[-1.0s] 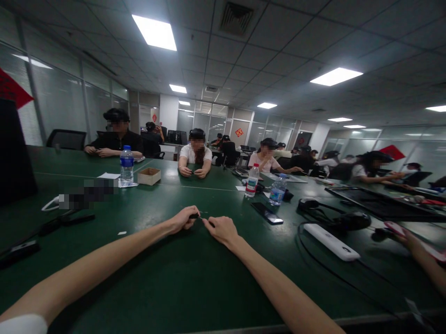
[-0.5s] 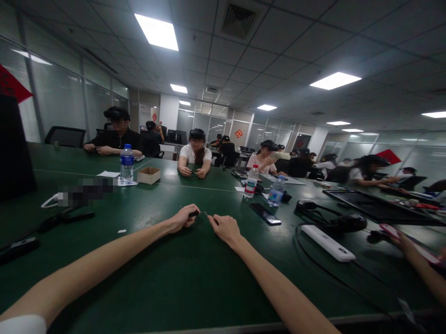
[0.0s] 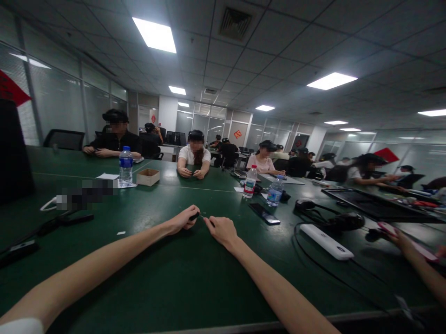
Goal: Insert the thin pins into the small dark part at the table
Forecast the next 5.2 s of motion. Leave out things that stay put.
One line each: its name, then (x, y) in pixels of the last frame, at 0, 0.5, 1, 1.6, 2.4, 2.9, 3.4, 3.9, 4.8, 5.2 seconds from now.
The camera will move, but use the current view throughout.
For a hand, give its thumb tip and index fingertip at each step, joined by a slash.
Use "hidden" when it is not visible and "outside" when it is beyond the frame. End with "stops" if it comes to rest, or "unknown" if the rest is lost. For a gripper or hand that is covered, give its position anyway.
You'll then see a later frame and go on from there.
thin metal pin tool with black grip: (207, 219) (204, 219) (200, 230) (204, 220) (206, 220) (205, 221) (207, 222) (207, 222) hidden hidden
right hand: (206, 219)/(211, 226) (204, 220)/(209, 227) (199, 229)/(207, 232) (204, 221)/(209, 226) (204, 220)/(210, 227) (204, 222)/(209, 227) (204, 221)/(209, 227) (204, 221)/(210, 226) (257, 211)/(263, 209) (256, 211)/(263, 212)

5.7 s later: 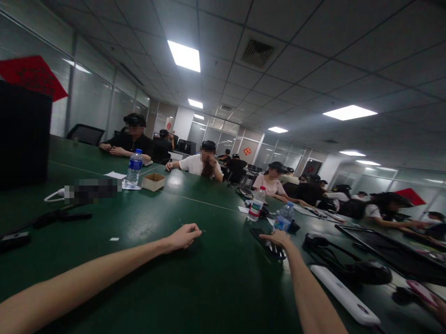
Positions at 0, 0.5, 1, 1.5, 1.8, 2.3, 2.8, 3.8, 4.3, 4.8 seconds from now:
thin metal pin tool with black grip: hidden hidden hidden (217, 231) (214, 235) (212, 239) (199, 239) (203, 252) (207, 244) (204, 244)
left hand: (202, 230)/(197, 234) (201, 231)/(197, 234) (202, 232)/(196, 235) (203, 231)/(197, 235) (202, 233)/(197, 238) (201, 229)/(197, 236) (193, 220)/(192, 228) (197, 228)/(193, 234) stops

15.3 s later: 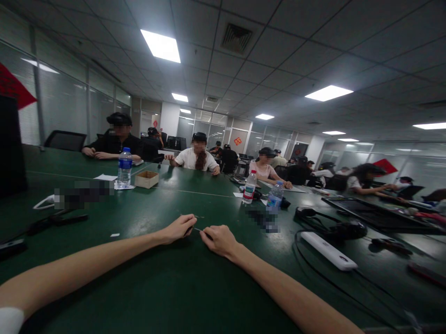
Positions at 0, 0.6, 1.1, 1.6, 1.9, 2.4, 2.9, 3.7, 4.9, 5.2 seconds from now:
left hand: (198, 219)/(193, 227) (198, 220)/(194, 228) (198, 219)/(194, 228) (197, 216)/(194, 225) (197, 215)/(193, 222) (194, 210)/(193, 220) (192, 209)/(193, 220) stops

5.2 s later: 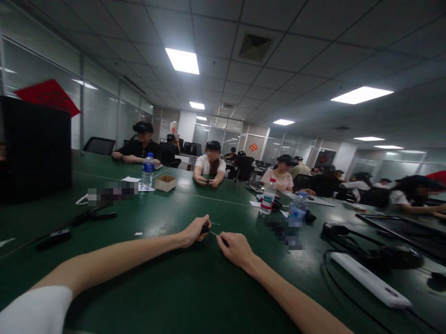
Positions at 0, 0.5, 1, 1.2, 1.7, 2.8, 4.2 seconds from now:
left hand: (206, 214)/(207, 226) (211, 220)/(208, 226) (211, 222)/(208, 227) (212, 223)/(209, 226) (211, 223)/(209, 229) (210, 220)/(210, 226) (211, 228)/(211, 232)

